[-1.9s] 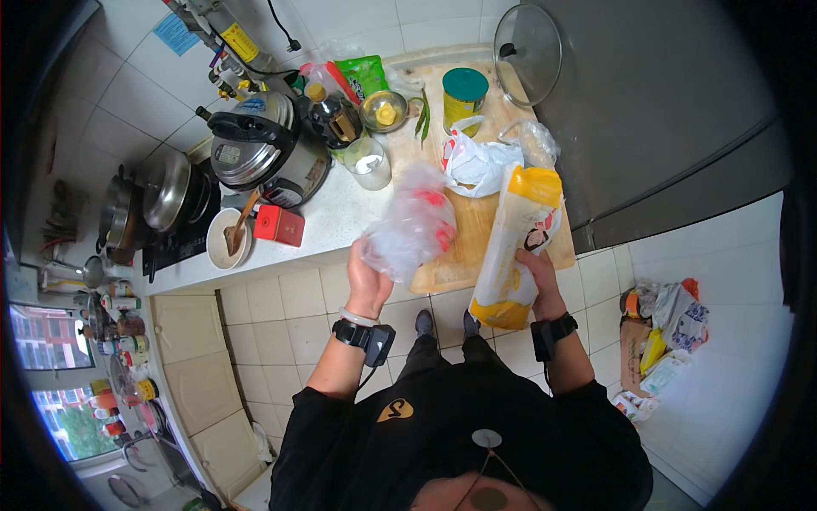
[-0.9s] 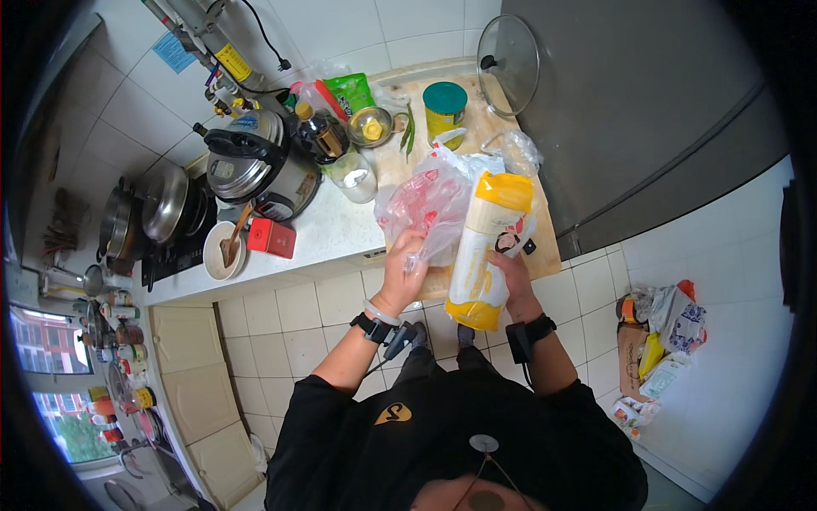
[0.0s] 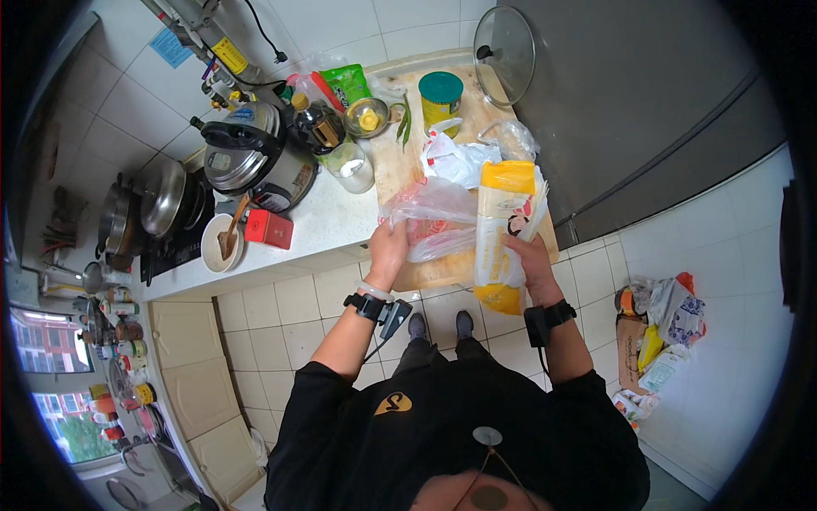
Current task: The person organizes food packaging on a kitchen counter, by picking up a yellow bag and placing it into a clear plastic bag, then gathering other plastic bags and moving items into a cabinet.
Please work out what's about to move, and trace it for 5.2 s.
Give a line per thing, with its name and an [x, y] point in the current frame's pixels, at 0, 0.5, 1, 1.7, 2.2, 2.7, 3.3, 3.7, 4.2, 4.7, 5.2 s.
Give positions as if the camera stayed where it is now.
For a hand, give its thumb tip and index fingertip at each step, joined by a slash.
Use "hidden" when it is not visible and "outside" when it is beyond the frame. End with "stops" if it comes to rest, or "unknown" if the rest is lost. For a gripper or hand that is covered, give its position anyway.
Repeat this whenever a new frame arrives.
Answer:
yellow and white noodle package: [507, 234] [528, 202] [472, 193] [468, 196] [501, 206] [450, 215] [432, 214] [400, 216] [389, 215] [372, 208] [363, 204]
clear plastic bag with red print: [430, 220] [441, 235] [431, 239] [428, 242] [421, 239] [419, 261] [414, 240] [413, 243] [406, 235] [403, 214] [386, 207]
left hand: [408, 218]/[409, 223] [424, 216]/[443, 228] [410, 226]/[432, 232] [431, 227]/[431, 221] [448, 286]/[443, 267] [413, 244]/[400, 227] [417, 219]/[381, 167] [390, 218]/[365, 180] [366, 216]/[343, 185] [351, 210]/[331, 177] [354, 203]/[333, 173]
right hand: [508, 238]/[507, 216] [504, 216]/[516, 204] [450, 208]/[456, 199] [460, 215]/[481, 203] [501, 206]/[517, 197] [441, 228]/[455, 216] [424, 236]/[432, 212] [417, 245]/[416, 220] [427, 251]/[433, 208] [436, 204]/[429, 190] [419, 164]/[409, 156]

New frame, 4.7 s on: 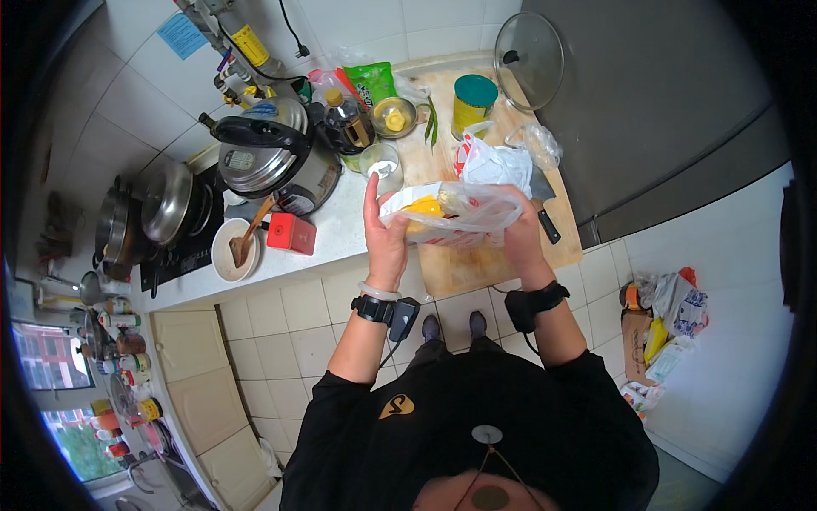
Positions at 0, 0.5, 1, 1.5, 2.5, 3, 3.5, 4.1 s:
yellow and white noodle package: [424, 211] [419, 207] [383, 260] [271, 406] outside outside outside outside
clear plastic bag with red print: [457, 217] [443, 211] [401, 230] [259, 400] outside outside outside outside
left hand: [406, 213]/[374, 178] [409, 206]/[380, 173] [358, 259]/[337, 236] [269, 397]/[240, 389] [237, 505]/outside outside outside outside
right hand: [489, 207]/[482, 193] [480, 167]/[470, 159] [466, 239]/[421, 164] [319, 401]/[283, 377] [255, 501]/[251, 503] outside outside outside

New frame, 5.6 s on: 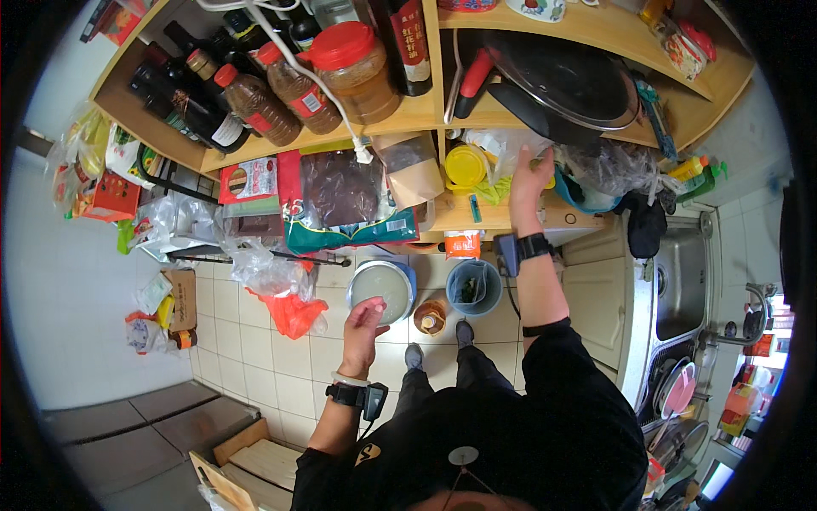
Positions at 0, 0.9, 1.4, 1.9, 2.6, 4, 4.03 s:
clear plastic bottle with orange label: hidden hidden [522, 140] [539, 171] [528, 282] [522, 200] [521, 200]
right hand: [518, 149]/[540, 142] [511, 112]/[519, 111] [547, 152]/[544, 151] [594, 210]/[584, 210] [538, 279]/[544, 271] [522, 198]/[534, 181] [521, 198]/[535, 180]

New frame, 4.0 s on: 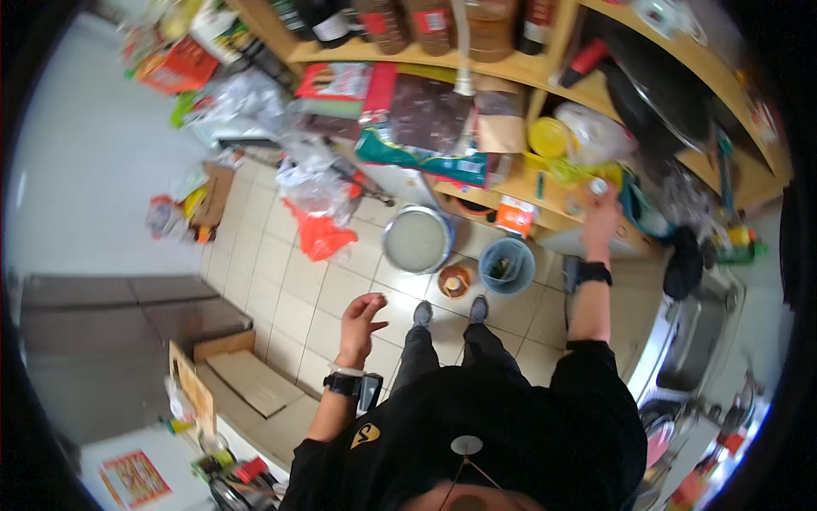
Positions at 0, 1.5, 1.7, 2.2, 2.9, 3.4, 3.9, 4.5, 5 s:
left hand: [378, 301]/[379, 297] [535, 304]/[537, 302] [576, 313]/[577, 313] [642, 303]/[641, 303] [538, 318]/[540, 316] [292, 375]/[296, 368] [215, 403]/[215, 399] [222, 435]/[222, 433] [212, 439]/[212, 438]
right hand: [587, 194]/[605, 183] [618, 379]/[625, 380] [623, 380]/[629, 381] [623, 394]/[626, 394] [617, 352]/[622, 345] [445, 287]/[445, 274] [228, 283]/[224, 274] [168, 373]/[162, 372] [157, 403]/[153, 403]

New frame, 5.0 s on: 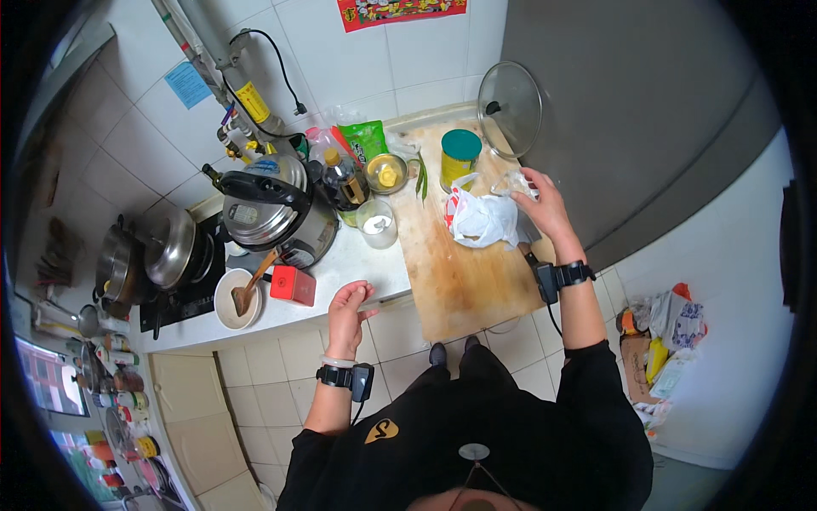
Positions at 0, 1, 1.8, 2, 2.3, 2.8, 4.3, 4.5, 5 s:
green sugar pouch: [364, 139] [364, 139] [380, 108] [401, 102] [405, 100] [418, 203] [409, 199] stops
translucent bag with round white wrappers: hidden [331, 92] [331, 92] [331, 92] [331, 92] [331, 92] [425, 181] [437, 251] [445, 258]
left hand: [360, 289]/[364, 284] [373, 271]/[376, 268] [361, 280]/[364, 277] [365, 275]/[368, 272] [365, 275]/[369, 272] [369, 276]/[372, 272] [381, 227]/[377, 222] [398, 240]/[389, 235] [384, 259]/[388, 264]
right hand: [510, 197]/[520, 172] [449, 151]/[447, 119] [390, 90]/[390, 89] [401, 80]/[398, 79] [420, 87]/[413, 85] [412, 172]/[401, 165] [444, 163]/[438, 164] [450, 226]/[442, 227] [498, 253]/[490, 255]

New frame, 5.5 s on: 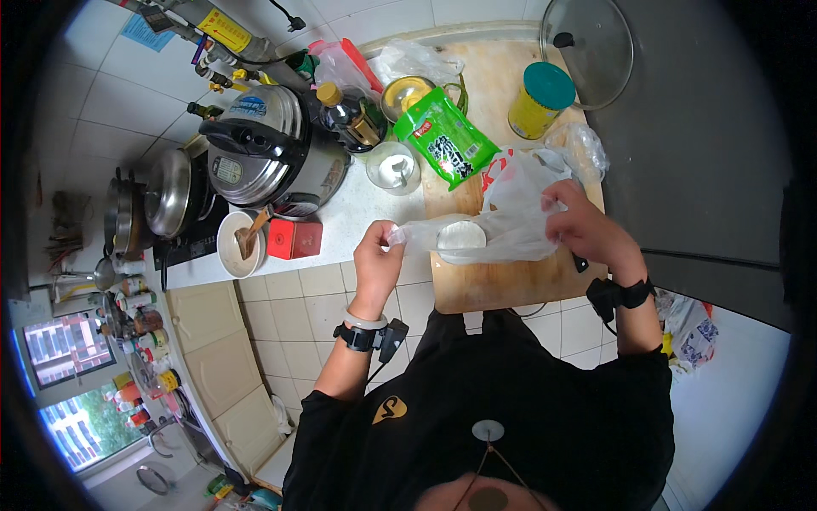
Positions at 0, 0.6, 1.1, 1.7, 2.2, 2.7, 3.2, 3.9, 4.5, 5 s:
translucent bag with round white wrappers: [472, 235] [476, 210] [470, 204] [473, 206] [462, 213] stops
clear bag with flat white wrappers: [415, 61] [412, 57] [416, 53] [408, 6] outside outside [409, 78] [462, 64] [467, 100] [553, 75]
left hand: [403, 239]/[397, 228] [430, 234]/[428, 214] [429, 232]/[427, 215] [424, 234]/[421, 217] [422, 243]/[418, 213] [416, 197]/[394, 164] [396, 78]/[395, 59] [371, 54]/[375, 43] [477, 81]/[480, 65] [388, 190]/[348, 166]
right hand: [567, 235]/[560, 235] [458, 71]/[448, 47] [437, 37]/[440, 37] outside outside outside [455, 8]/[449, 23] outside/[539, 4] [504, 103]/[496, 44] [555, 63]/[542, 47]

